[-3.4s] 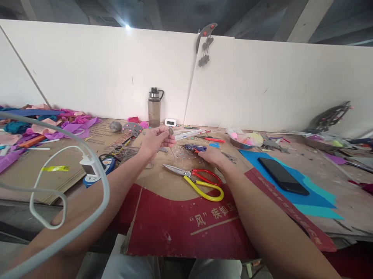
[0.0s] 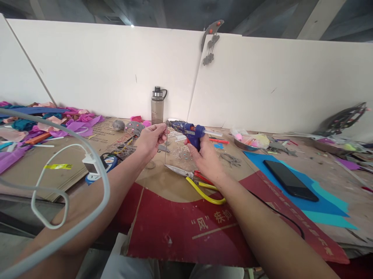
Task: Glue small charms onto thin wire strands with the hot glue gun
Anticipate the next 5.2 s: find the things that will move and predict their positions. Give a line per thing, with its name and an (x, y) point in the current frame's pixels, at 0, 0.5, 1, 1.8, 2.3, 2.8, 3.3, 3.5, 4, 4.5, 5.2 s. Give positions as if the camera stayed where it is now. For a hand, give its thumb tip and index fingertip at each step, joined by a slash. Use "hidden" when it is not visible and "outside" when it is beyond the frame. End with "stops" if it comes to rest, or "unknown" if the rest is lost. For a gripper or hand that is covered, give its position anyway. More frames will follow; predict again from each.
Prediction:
blue hot glue gun: (191, 131) (193, 131) (203, 144) (218, 157) stops
small gray charm on a thin strand: (167, 124) (166, 124) (170, 125) (183, 136) (186, 139) (187, 138) (188, 139) (186, 141) (183, 138) (185, 137) (188, 142)
left hand: (168, 124)/(167, 131) (167, 125)/(165, 130) (169, 126)/(167, 128) (185, 136)/(183, 137) (189, 139)/(187, 139) (188, 139)/(187, 141) (188, 141)/(187, 141) (188, 142)/(185, 142) (183, 138)/(182, 140) (186, 139)/(185, 140) (186, 144)/(187, 143)
right hand: (189, 144)/(190, 138) (189, 144)/(190, 138) (202, 148)/(207, 151) (189, 139)/(188, 138) (191, 138)/(191, 139) (192, 137)/(191, 141) (192, 137)/(191, 141) (190, 138)/(190, 143) (186, 140)/(187, 146) (187, 139)/(190, 146) (189, 144)/(190, 147)

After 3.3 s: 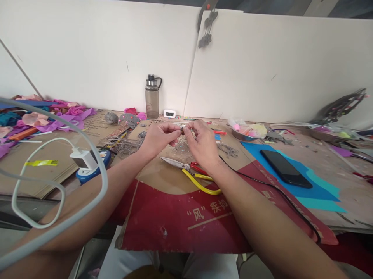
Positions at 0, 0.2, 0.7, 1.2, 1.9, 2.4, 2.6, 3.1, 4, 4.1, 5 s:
blue hot glue gun: (213, 147) (213, 147) (213, 147) (213, 147) (213, 147) (213, 147) (213, 147) (213, 147) (213, 147) (213, 147) (199, 142)
small gray charm on a thin strand: (182, 130) (181, 132) (178, 129) (180, 128) (183, 133) (180, 134) (179, 134) (183, 140) (169, 125) (170, 125) (161, 114)
left hand: (183, 132)/(182, 132) (182, 133)/(180, 133) (178, 130)/(177, 132) (181, 130)/(180, 131) (181, 135)/(182, 135) (177, 134)/(177, 138) (178, 135)/(178, 137) (179, 139)/(181, 138) (169, 125)/(168, 129) (169, 124)/(168, 129) (161, 115)/(161, 116)
right hand: (187, 127)/(186, 132) (185, 129)/(185, 134) (181, 131)/(182, 137) (182, 130)/(185, 137) (184, 135)/(186, 138) (183, 134)/(181, 135) (183, 134)/(183, 136) (187, 141)/(186, 141) (176, 143)/(171, 144) (175, 143)/(169, 143) (202, 148)/(209, 150)

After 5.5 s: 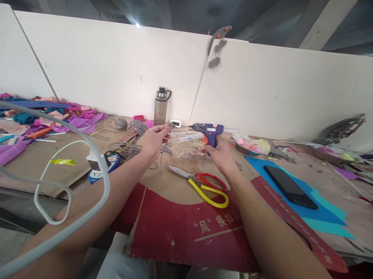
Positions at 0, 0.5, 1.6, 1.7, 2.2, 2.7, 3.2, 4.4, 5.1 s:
blue hot glue gun: (209, 131) (198, 133) (196, 135) (197, 134) (201, 132) (204, 151) hidden hidden hidden
small gray charm on a thin strand: (171, 126) (173, 126) (174, 127) (174, 127) (173, 127) (181, 131) (186, 137) (190, 141) (187, 140)
left hand: (173, 127)/(170, 129) (173, 128)/(172, 129) (175, 128)/(173, 129) (175, 128)/(173, 129) (175, 128)/(172, 131) (182, 132)/(179, 133) (186, 137)/(184, 138) (191, 143)/(190, 142) (187, 141)/(186, 141)
right hand: (205, 145)/(206, 140) (195, 147)/(193, 140) (193, 147)/(193, 145) (193, 147)/(193, 144) (197, 145)/(198, 141) (208, 147)/(216, 148) (188, 143)/(192, 136) (195, 141)/(194, 141) (191, 141)/(189, 140)

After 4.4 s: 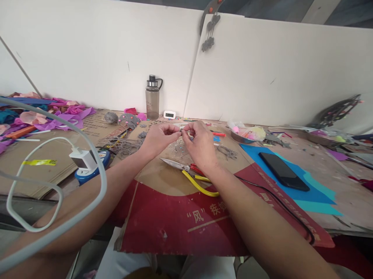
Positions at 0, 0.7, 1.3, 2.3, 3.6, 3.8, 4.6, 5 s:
left hand: (181, 134)/(181, 133) (178, 132)/(177, 133) (181, 137)/(181, 136) (182, 131)/(178, 131) (180, 130)/(176, 131) (182, 131)/(177, 131) (183, 135)/(181, 136) (178, 137)/(176, 139)
right hand: (186, 132)/(185, 132) (182, 132)/(181, 131) (185, 135)/(184, 137) (186, 134)/(183, 135) (181, 133)/(180, 138) (182, 132)/(181, 137) (184, 134)/(184, 136) (180, 136)/(180, 138)

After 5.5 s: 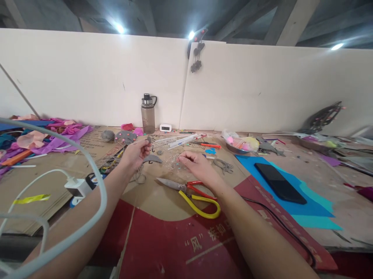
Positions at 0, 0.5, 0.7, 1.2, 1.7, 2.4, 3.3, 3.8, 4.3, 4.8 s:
blue hot glue gun: (200, 158) (200, 158) (200, 158) (196, 157) (196, 158) (184, 143) (182, 145) (182, 146) (182, 145) (193, 149)
small gray charm on a thin strand: (149, 139) (144, 137) (143, 138) (154, 143) (159, 141) stops
left hand: (150, 143)/(149, 144) (144, 141)/(144, 140) (144, 140)/(143, 141) (156, 144)/(153, 147) (158, 142)/(158, 144) stops
right hand: (180, 158)/(179, 164) (161, 185)/(161, 190) (157, 201)/(159, 202) (200, 152)/(204, 158) (197, 162)/(199, 163) (185, 156)/(185, 143) (185, 157)/(184, 149) (185, 157)/(183, 153) (184, 157)/(182, 150) (190, 157)/(194, 156)

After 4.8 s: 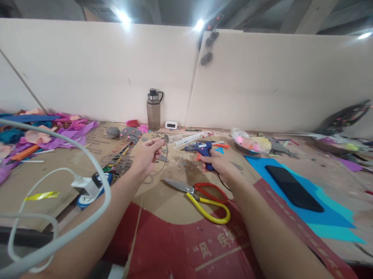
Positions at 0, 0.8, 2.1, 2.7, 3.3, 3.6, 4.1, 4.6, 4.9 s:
blue hot glue gun: (202, 149) (204, 160) stops
small gray charm on a thin strand: (166, 139) (175, 144) (179, 151) (181, 153) (161, 144) (151, 139) (154, 140) (153, 133) (152, 133)
scissors with yellow and red handles: (196, 195) (196, 195) (196, 195) (196, 195) (196, 195) (196, 195) (195, 195) (193, 167) (178, 174)
left hand: (166, 141)/(163, 143) (174, 146)/(174, 147) (177, 153)/(176, 157) (180, 153)/(179, 158) (160, 147)/(161, 148) (149, 142)/(150, 144) (153, 144)/(152, 147) (153, 135)/(151, 136) (153, 135)/(151, 139)
right hand: (198, 157)/(202, 156) (179, 149)/(181, 148) (180, 153)/(180, 155) (183, 154)/(181, 157) (186, 154)/(185, 160) (205, 137)/(203, 137) (204, 201)/(199, 192) (191, 194)/(187, 166) (173, 185)/(169, 174)

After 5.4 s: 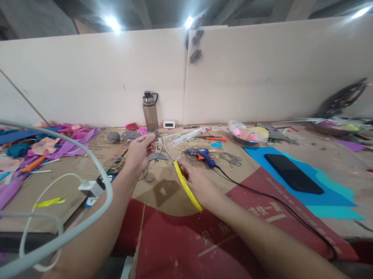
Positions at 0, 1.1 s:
left hand: (157, 135)/(156, 137) (165, 138)/(163, 141)
right hand: (177, 176)/(173, 170) (190, 170)/(185, 158)

